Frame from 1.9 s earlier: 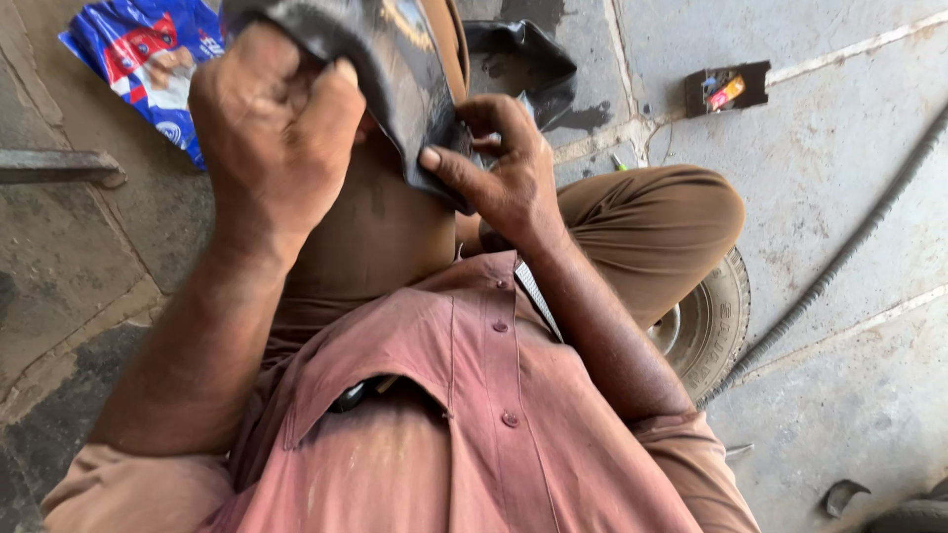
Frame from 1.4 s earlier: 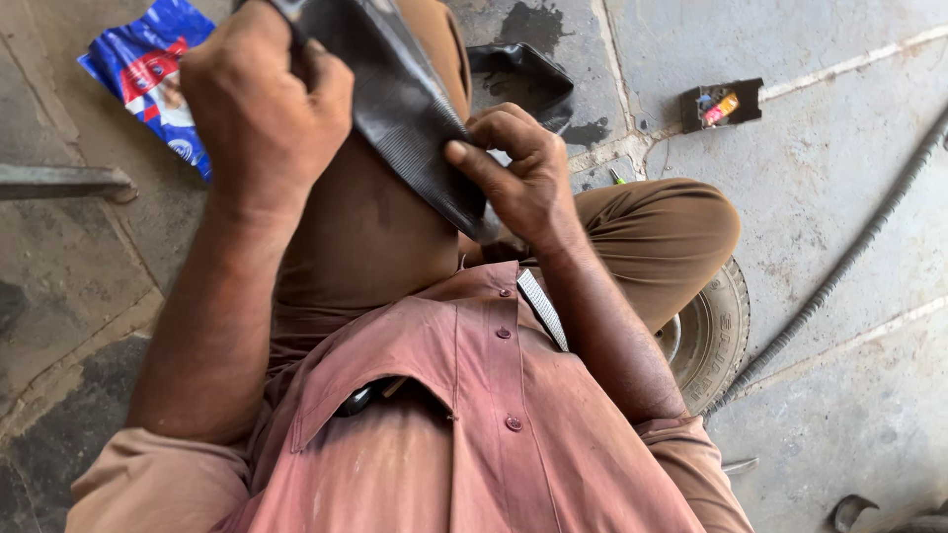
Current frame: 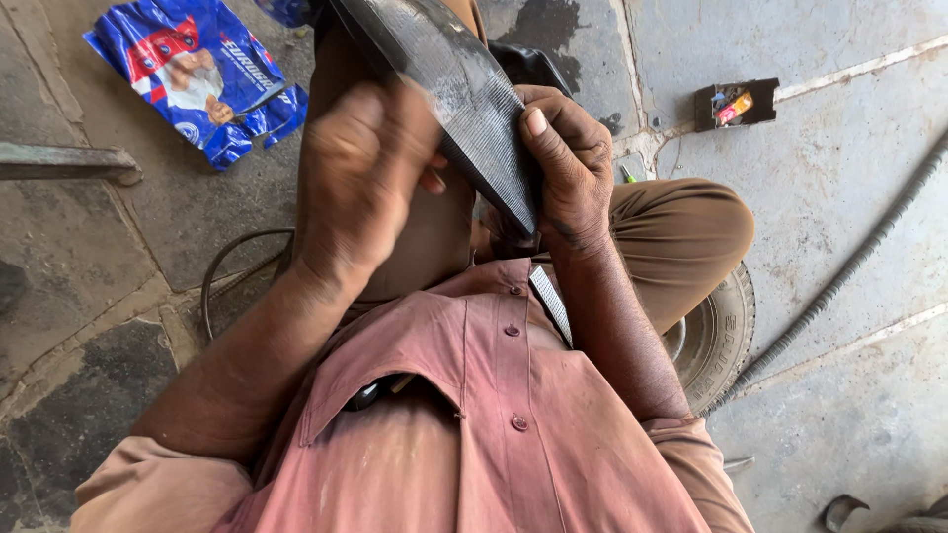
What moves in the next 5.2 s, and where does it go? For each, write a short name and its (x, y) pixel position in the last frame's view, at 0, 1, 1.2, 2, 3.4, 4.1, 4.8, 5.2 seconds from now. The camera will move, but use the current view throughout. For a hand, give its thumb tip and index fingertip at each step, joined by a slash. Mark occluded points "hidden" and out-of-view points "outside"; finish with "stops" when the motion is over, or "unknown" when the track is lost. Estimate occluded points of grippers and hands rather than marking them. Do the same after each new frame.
black rubber inner tube: (452, 89) (457, 87) (468, 95) (513, 151) (447, 101) (443, 99) (450, 99) (454, 102)
flat metal file: (551, 305) (551, 305) (551, 305) (680, 279) (553, 169) (527, 136) (544, 163) (552, 163)
left hand: (415, 105)/(436, 125) (495, 177)/(452, 122) (487, 161)/(454, 134) (490, 159)/(466, 145) (485, 162)/(470, 157) (485, 158)/(471, 158) (489, 168)/(478, 169) (492, 163)/(481, 164)
right hand: (535, 113)/(515, 120) (665, 190)/(655, 173) (661, 343)/(651, 339) (664, 375)/(634, 369) (562, 286)/(571, 212) (550, 256)/(566, 190) (557, 278)/(572, 210) (560, 284)/(574, 208)

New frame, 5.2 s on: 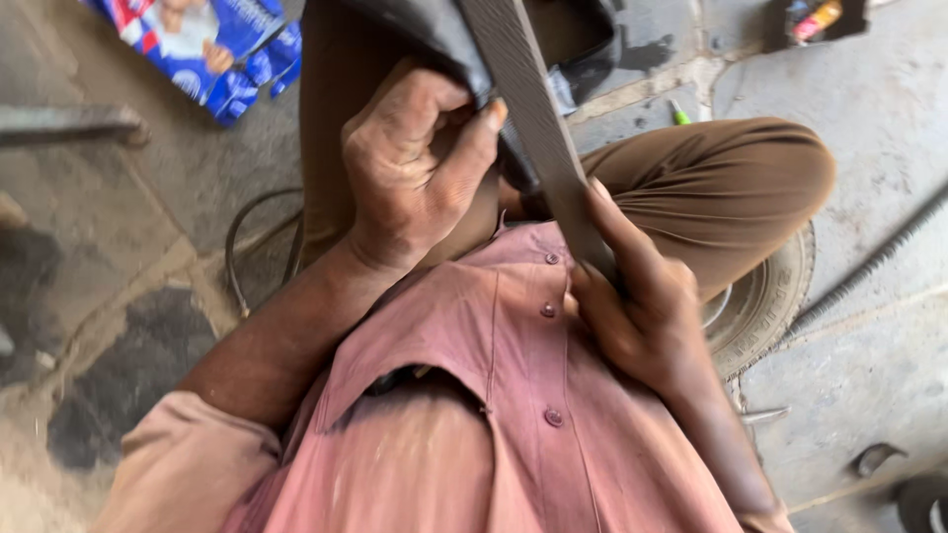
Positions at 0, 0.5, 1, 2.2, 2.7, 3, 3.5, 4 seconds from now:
black rubber inner tube: (430, 33) (425, 31) (423, 22) (441, 42) (424, 18) (402, 22) (411, 29) (414, 22)
flat metal file: (539, 126) (523, 108) (514, 87) (719, 215) (533, 165) (509, 107) (545, 145) (528, 155)
left hand: (485, 110)/(470, 113) (484, 103)/(466, 105) (486, 95)/(460, 93) (481, 106)/(443, 100) (478, 117)/(455, 119) (473, 108)/(444, 106) (465, 113)/(442, 115) (468, 115)/(449, 106)
right hand: (575, 251)/(590, 160) (575, 245)/(592, 163) (574, 229)/(590, 143) (681, 292)/(719, 207) (588, 287)/(592, 205) (579, 273)/(584, 184) (598, 280)/(597, 200) (587, 283)/(585, 202)

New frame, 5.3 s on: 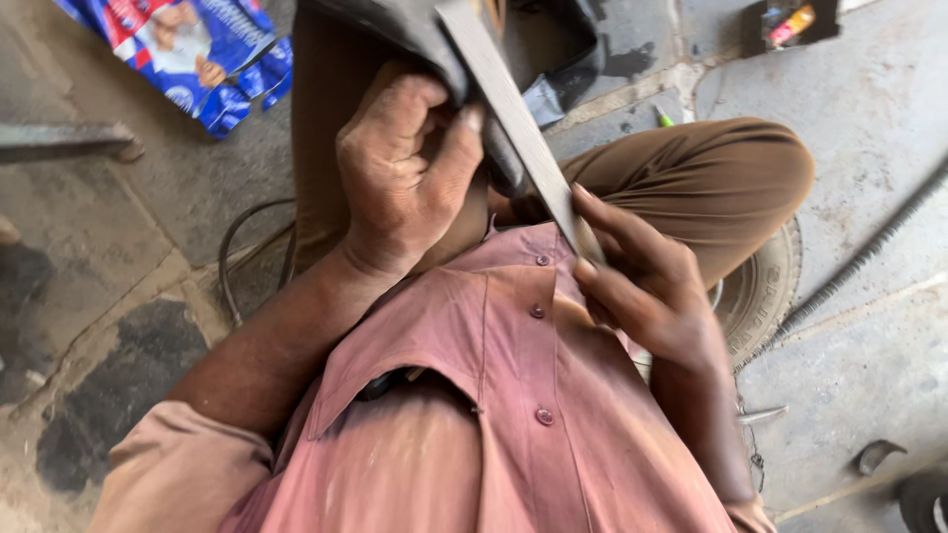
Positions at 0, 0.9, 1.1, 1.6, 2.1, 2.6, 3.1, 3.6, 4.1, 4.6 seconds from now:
black rubber inner tube: (415, 30) (420, 32) (434, 35) (434, 32) (427, 35) (427, 27) (428, 18) (438, 23) (440, 31) (444, 21)
flat metal file: (515, 130) (508, 104) (545, 133) (544, 152) (524, 122) (517, 102) (525, 92) (543, 106) (552, 128) (550, 143)
left hand: (472, 112)/(464, 101) (471, 108)/(466, 87) (469, 113)/(459, 91) (470, 114)/(459, 92) (478, 118)/(465, 92) (477, 113)/(460, 94) (476, 112)/(458, 82) (479, 104)/(459, 77) (482, 112)/(469, 93) (488, 105)/(462, 95)
right hand: (588, 268)/(587, 196) (584, 258)/(580, 184) (600, 264)/(593, 192) (594, 261)/(587, 185) (590, 259)/(587, 183) (584, 243)/(580, 168) (599, 247)/(597, 170) (600, 250)/(600, 175) (611, 262)/(610, 187) (608, 269)/(604, 194)

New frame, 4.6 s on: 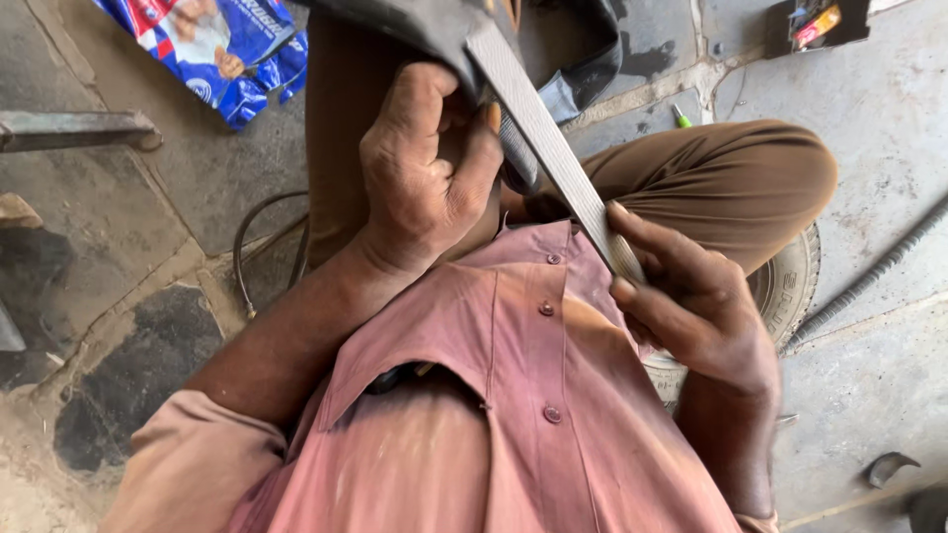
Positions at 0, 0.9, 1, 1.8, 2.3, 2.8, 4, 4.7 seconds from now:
black rubber inner tube: (441, 30) (428, 28) (429, 28) (441, 21) (441, 11) (426, 3) outside (442, 37)
flat metal file: (550, 148) (536, 123) (526, 97) (789, 87) (679, 256) (606, 323) (589, 304) (589, 304)
left hand: (487, 111)/(460, 102) (485, 111)/(466, 90) (485, 110)/(465, 93) (493, 120)/(470, 93) (490, 117)/(454, 91) (365, 23)/(442, 31) (416, 28)/(436, 58) outside
right hand: (610, 274)/(606, 198) (600, 260)/(600, 175) (594, 248)/(599, 165) (730, 246)/(723, 142) (711, 340)/(683, 291) (638, 355)/(647, 347) (539, 131)/(543, 143) (569, 118)/(554, 132)

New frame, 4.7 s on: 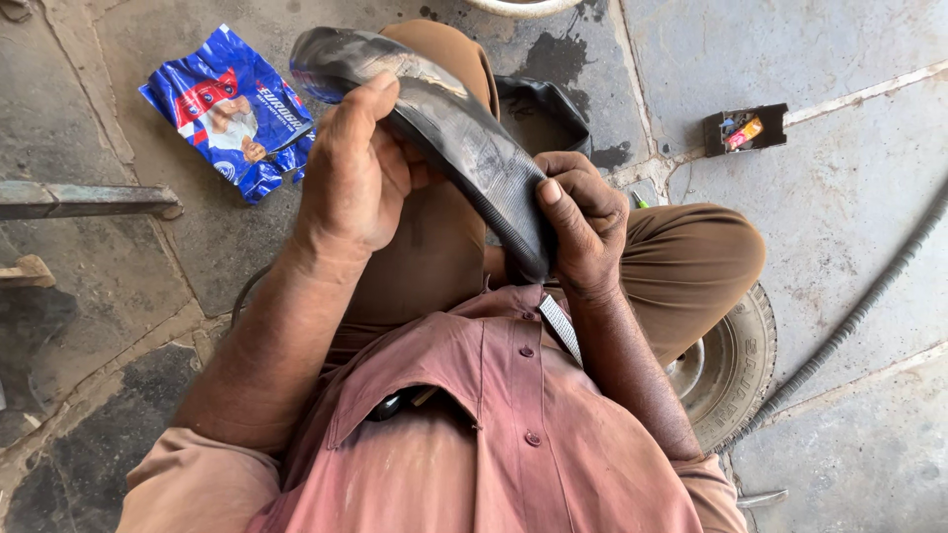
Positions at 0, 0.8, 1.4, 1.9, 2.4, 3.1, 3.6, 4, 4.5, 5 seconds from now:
black rubber inner tube: (452, 126) (460, 133) (470, 120) (475, 121) (477, 119) (515, 148) (500, 154) (471, 140) stops
flat metal file: (561, 330) (561, 330) (561, 330) (561, 330) (561, 330) (602, 360) (606, 238) (539, 224) (531, 205) (524, 192)
left hand: (379, 75)/(432, 80) (411, 102)/(457, 132) (415, 66)/(456, 84) (511, 195)/(485, 154) (507, 197)/(479, 149) (512, 175)/(502, 160) (501, 188)/(492, 175) (501, 194)/(492, 179) (500, 189)/(488, 167) (500, 188)/(487, 158)
right hand: (543, 185)/(532, 196) (548, 172)/(532, 173) (539, 149)/(515, 153) (564, 142)/(542, 155) (556, 163)/(529, 165) (621, 403)/(632, 378) (613, 360)/(619, 313) (566, 329)/(575, 262) (565, 321)/(575, 260) (565, 317)/(578, 256)

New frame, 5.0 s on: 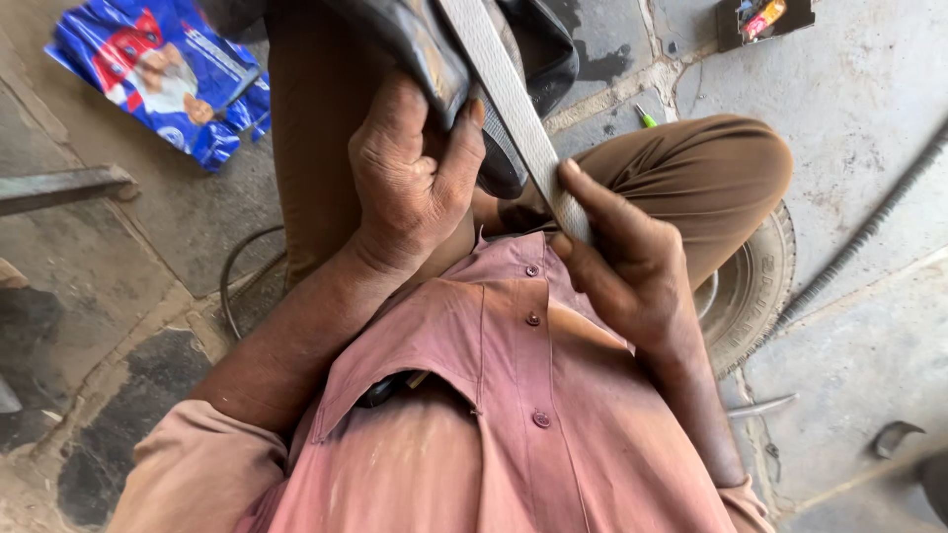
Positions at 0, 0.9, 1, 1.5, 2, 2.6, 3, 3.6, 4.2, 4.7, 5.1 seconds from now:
black rubber inner tube: (430, 44) (453, 45) (445, 50) (455, 39) (432, 33) (453, 37) (441, 33) (431, 45) (435, 41) (425, 49) (432, 51)
flat metal file: (512, 107) (547, 99) (565, 128) (558, 141) (520, 116) (552, 93) (539, 98) (530, 135) (520, 92) (528, 113) (529, 103)
left hand: (479, 106)/(457, 64) (476, 97)/(461, 64) (469, 115)/(459, 88) (491, 95)/(476, 71) (493, 114)/(480, 87) (479, 100)/(469, 85) (476, 100)/(466, 96) (479, 107)/(468, 114) (469, 105)/(460, 98) (465, 108)/(446, 85) (463, 108)/(450, 85)
right hand: (573, 257)/(585, 182) (597, 249)/(606, 174) (609, 268)/(614, 188) (599, 264)/(603, 195) (584, 263)/(592, 193) (598, 251)/(608, 181) (595, 262)/(603, 193) (579, 265)/(583, 192) (576, 242)/(584, 169) (577, 251)/(582, 183) (587, 248)/(591, 180)

